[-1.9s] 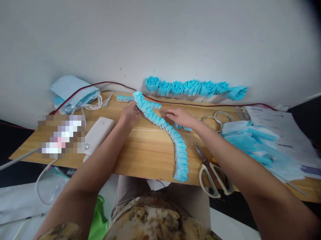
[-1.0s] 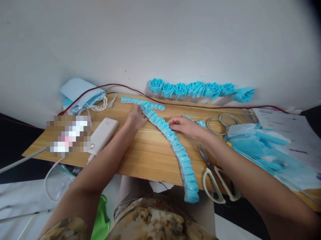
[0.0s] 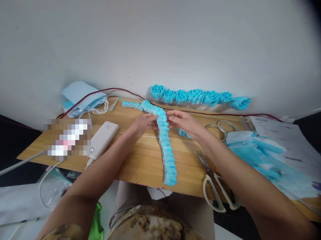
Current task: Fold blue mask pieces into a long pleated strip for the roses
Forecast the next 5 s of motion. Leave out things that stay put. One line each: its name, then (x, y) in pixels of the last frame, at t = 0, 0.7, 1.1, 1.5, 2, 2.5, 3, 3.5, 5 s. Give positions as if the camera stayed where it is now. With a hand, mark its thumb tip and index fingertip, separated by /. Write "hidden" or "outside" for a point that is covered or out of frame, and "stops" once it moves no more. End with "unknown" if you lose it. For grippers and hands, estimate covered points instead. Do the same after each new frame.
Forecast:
white-handled scissors: (212, 179) (212, 179) (212, 179) (212, 179) (212, 179) (200, 171) (196, 159) stops
left hand: (162, 114)/(158, 120) (163, 117)/(159, 123) (164, 119)/(160, 124) (162, 117)/(159, 122) (159, 113)/(157, 119) (160, 114)/(158, 119) (164, 117)/(160, 123) (167, 120)/(162, 126) (167, 122)/(160, 128)
right hand: (167, 118)/(165, 115) (167, 121)/(164, 120) (168, 118)/(167, 121) (170, 120)/(166, 122) (217, 150)/(211, 145) (206, 179)/(203, 165) (177, 124)/(172, 120) (170, 122)/(168, 124) (174, 122)/(173, 130)

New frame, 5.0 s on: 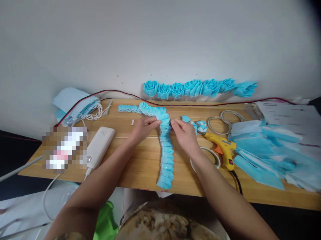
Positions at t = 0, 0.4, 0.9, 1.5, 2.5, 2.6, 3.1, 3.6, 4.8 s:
long pleated blue strip: (166, 133) (166, 132) (170, 130) (169, 131) (171, 130) (172, 131) (166, 143) stops
medium pleated blue strip: (130, 109) (134, 116) (140, 120) (134, 106) (137, 107) (138, 107) (137, 103) (138, 104) (144, 108)
short pleated blue strip: hidden hidden hidden hidden hidden hidden (151, 116) (153, 116) (161, 117)
left hand: (163, 121)/(157, 128) (165, 125)/(161, 131) (167, 133)/(166, 132) (143, 107)/(143, 106) (134, 106)/(131, 103) (135, 104)/(132, 102) (136, 107)/(140, 108) (138, 107)/(141, 108) (143, 112)/(147, 115)
right hand: (171, 120)/(172, 129) (176, 116)/(173, 117) (174, 119)/(172, 115) (169, 125)/(168, 121) (172, 123)/(170, 119) (172, 123)/(170, 119) (165, 129)/(160, 126) (158, 116)/(159, 114) (167, 114)/(166, 110)

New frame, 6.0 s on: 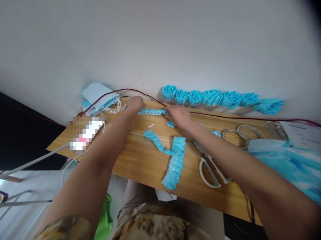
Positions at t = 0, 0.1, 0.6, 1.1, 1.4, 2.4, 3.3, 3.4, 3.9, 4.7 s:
medium pleated blue strip: (150, 112) (149, 110) (143, 107) (145, 105) stops
small white paper scrap: (151, 125) (151, 125) (151, 125) (151, 125) (151, 125) (150, 125) (137, 151) hidden hidden hidden
right hand: (166, 115)/(167, 111) (162, 113)/(162, 109) (159, 111)/(155, 109) (161, 107)/(158, 110) (178, 108)/(178, 114) (209, 170)/(208, 160) (214, 181)/(214, 170) (215, 186)/(216, 177) (242, 178)/(249, 169) unknown

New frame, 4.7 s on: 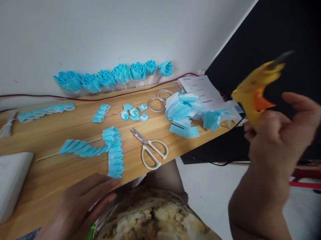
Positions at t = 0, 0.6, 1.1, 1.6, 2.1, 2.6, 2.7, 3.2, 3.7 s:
long pleated blue strip: (112, 141) (112, 141) (112, 141) (112, 141) (112, 141) (112, 141) (112, 141) (111, 141) (109, 133)
yellow hot glue gun: (256, 87) outside (275, 72) (208, 90) (201, 92) stops
left hand: (110, 195)/(121, 183) (215, 121)/(213, 101) (192, 108)/(190, 109) (188, 128)/(205, 112) (73, 134)/(76, 126) unknown
right hand: (262, 114)/(280, 94) (303, 115)/(306, 72) (249, 97)/(268, 81) (204, 93)/(208, 90) (212, 111)/(208, 101) (160, 163)/(158, 163) (155, 162)/(154, 164) (151, 154)/(148, 144) (136, 168)/(128, 160)

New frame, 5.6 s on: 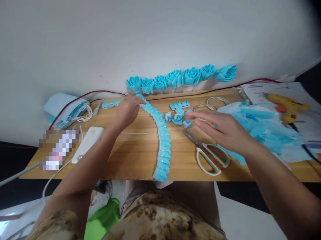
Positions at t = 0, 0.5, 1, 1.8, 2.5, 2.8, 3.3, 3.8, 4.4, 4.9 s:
long pleated blue strip: (162, 128) (162, 128) (163, 129) (162, 129) (158, 129) (159, 128) (158, 127) (154, 128) (155, 131) (155, 131)
left hand: (138, 104)/(146, 103) (150, 120)/(155, 119) (151, 123)/(155, 120) (151, 122)/(155, 119) (149, 118)/(150, 120) (148, 117)/(149, 118) (145, 111)/(145, 117) (150, 113)/(147, 118) (151, 115)/(146, 120) (151, 116)/(147, 121)

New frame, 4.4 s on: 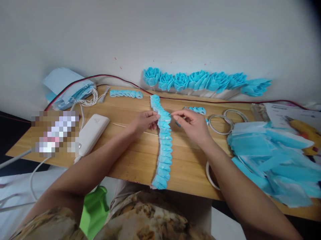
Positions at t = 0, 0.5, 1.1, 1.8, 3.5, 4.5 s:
right hand: (174, 116)/(170, 116) (169, 121)/(166, 119) stops

